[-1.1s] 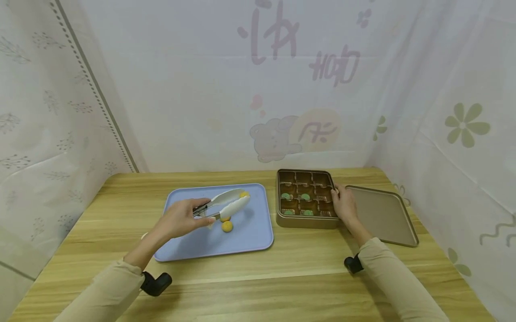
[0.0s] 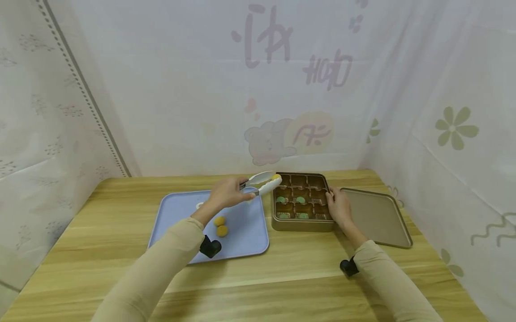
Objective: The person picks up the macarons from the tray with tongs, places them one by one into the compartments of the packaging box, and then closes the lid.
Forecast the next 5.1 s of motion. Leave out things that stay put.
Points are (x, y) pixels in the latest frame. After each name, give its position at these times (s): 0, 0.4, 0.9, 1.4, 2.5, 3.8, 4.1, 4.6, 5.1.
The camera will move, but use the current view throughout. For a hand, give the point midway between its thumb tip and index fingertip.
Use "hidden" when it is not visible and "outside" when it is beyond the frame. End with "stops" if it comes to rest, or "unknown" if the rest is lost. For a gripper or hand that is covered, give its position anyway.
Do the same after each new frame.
white-tipped metal tongs: (248, 188) (257, 185) (263, 185) (263, 186) (207, 219) (180, 254) (183, 253) (185, 251) (187, 247)
yellow macaron: (277, 177) (283, 176) (284, 179) hidden (281, 186) stops
left hand: (246, 191) (255, 189) (257, 190) (257, 191) (207, 217) (178, 251) (183, 250) (184, 249) (187, 245)

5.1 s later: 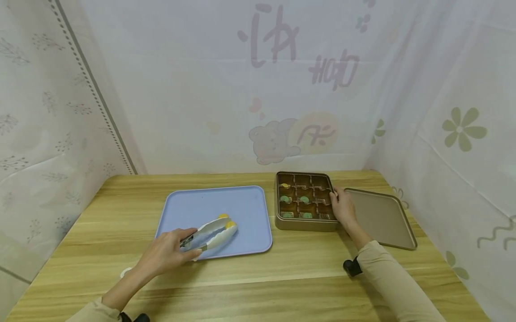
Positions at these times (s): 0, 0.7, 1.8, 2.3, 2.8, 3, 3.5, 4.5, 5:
white-tipped metal tongs: (192, 244) (221, 210) (275, 185) (282, 186) (283, 187) (283, 187) (277, 189) (212, 223) (188, 234)
yellow macaron: (231, 224) (257, 190) (299, 175) (303, 178) (303, 181) hidden hidden (302, 187) (302, 187)
left hand: (192, 242) (220, 207) (273, 187) (277, 191) (279, 193) (278, 193) (275, 190) (211, 220) (186, 232)

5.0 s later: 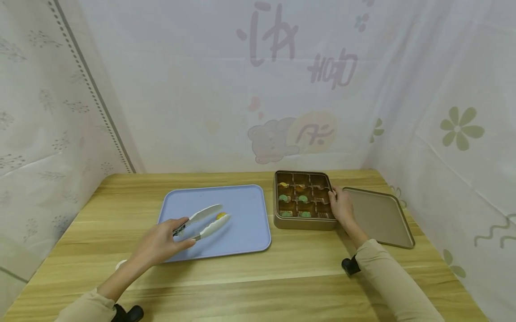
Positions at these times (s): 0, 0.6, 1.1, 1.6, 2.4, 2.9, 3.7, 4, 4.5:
white-tipped metal tongs: (186, 233) (186, 236) (187, 233) (187, 231) (215, 207) (248, 194) (287, 185) (295, 186) (300, 187)
yellow macaron: (221, 216) (221, 216) (222, 216) (223, 216) (249, 191) (280, 179) (313, 176) (318, 178) (320, 181)
left hand: (184, 231) (182, 234) (183, 231) (185, 230) (213, 206) (246, 192) (284, 186) (292, 187) (296, 195)

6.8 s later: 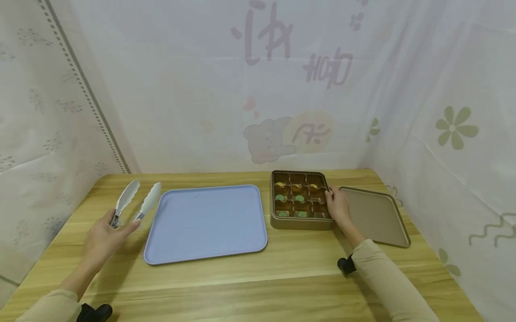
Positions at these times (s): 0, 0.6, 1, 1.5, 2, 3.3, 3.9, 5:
white-tipped metal tongs: (123, 223) (107, 236) stops
left hand: (119, 216) (103, 233) (101, 233) (103, 228) (224, 210) (343, 223) (345, 221) (344, 226)
right hand: (322, 189) (321, 189) (322, 188) (324, 185) (351, 193) (400, 228) (405, 233) (412, 232)

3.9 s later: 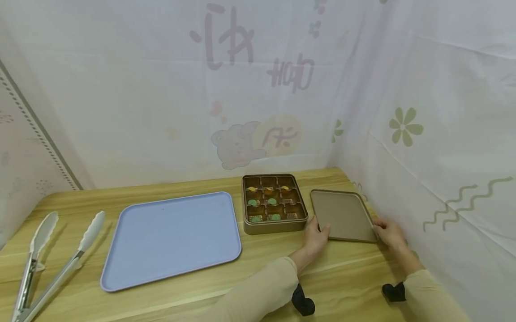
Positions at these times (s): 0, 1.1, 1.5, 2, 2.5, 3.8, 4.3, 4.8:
gold square box lid: (343, 216) (349, 212) (335, 200) (326, 200) (299, 207) (276, 193) stops
left hand: (317, 221) (316, 225) (294, 212) (273, 203) (253, 200) (241, 191) stops
right hand: (371, 226) (377, 225) (362, 214) (343, 206) (326, 204) (295, 191) stops

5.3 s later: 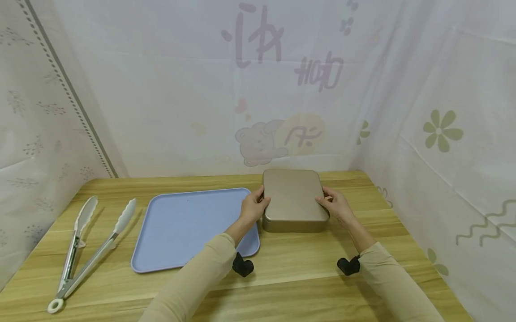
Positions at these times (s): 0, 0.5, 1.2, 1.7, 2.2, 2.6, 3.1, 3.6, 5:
left hand: (260, 192) (260, 192) (259, 192) (260, 192) (260, 188) (258, 176) stops
right hand: (312, 194) (312, 194) (312, 194) (312, 194) (317, 188) (311, 179) stops

